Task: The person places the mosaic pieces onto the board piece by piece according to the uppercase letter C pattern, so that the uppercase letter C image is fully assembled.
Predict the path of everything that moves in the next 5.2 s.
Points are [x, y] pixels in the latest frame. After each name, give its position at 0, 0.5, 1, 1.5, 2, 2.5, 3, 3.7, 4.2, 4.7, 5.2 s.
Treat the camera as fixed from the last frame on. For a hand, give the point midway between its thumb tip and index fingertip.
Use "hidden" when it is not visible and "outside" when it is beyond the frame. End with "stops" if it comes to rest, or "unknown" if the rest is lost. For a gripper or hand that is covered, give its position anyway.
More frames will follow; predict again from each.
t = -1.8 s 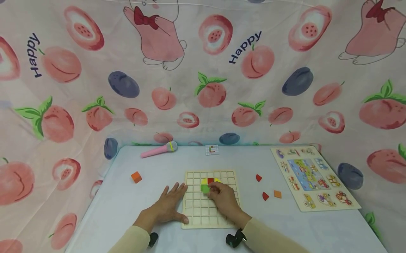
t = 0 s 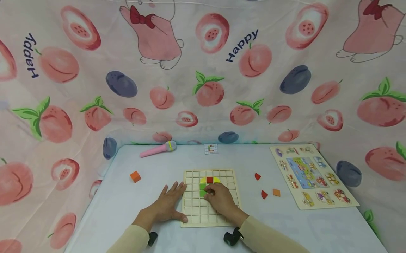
right hand: [205, 193] [217, 184] [251, 174] [260, 176] [256, 178] stops

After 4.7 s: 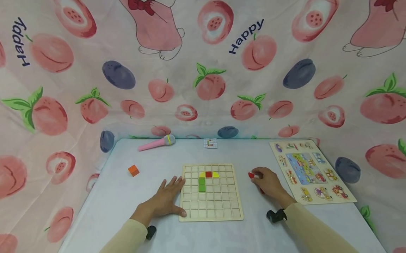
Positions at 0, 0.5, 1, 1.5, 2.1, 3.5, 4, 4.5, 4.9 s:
red quarter-circle mosaic tile: [251, 175] [250, 174] [230, 172] [207, 188] [202, 195] stops
right hand: [253, 176] [252, 174] [232, 173] [209, 189] [204, 196] [208, 188] [237, 177] [269, 179] [278, 187]

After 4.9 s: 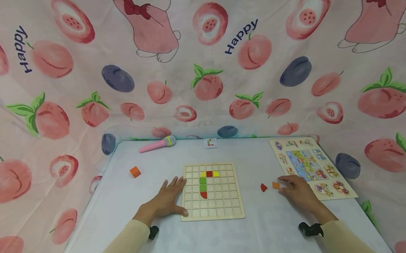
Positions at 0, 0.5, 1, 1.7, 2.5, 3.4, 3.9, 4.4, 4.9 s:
orange square mosaic tile: [276, 186] [276, 185] [275, 178] [262, 173] [236, 177] [214, 189] [212, 194] stops
right hand: [279, 185] [278, 185] [277, 178] [265, 172] [238, 176] [216, 190] [214, 194] [213, 195] [216, 191]

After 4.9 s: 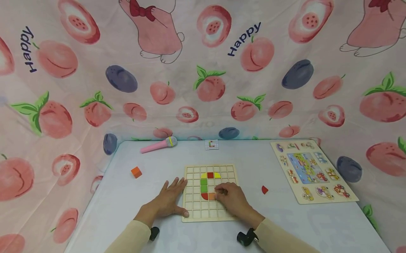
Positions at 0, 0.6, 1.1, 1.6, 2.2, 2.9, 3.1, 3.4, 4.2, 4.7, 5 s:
red quarter-circle mosaic tile: [265, 190] [265, 189] [265, 189] [264, 181] [261, 179] [260, 179] [260, 177] [259, 177] [257, 180] stops
right hand: [217, 192] [245, 181] [263, 189] [264, 179] [262, 179] [261, 179] [262, 178] [261, 177] [258, 181] stops

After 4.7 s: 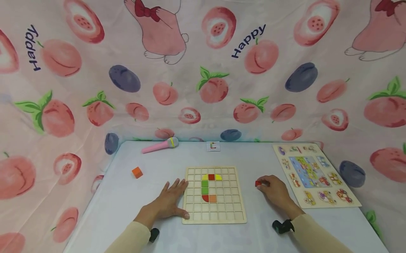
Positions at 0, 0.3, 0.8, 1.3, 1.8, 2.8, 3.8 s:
red quarter-circle mosaic tile: [258, 183] [257, 183] [257, 183] [256, 182] [256, 182] [224, 196] [220, 198]
right hand: [259, 184] [259, 182] [257, 183] [257, 183] [257, 183] [223, 197] [221, 198]

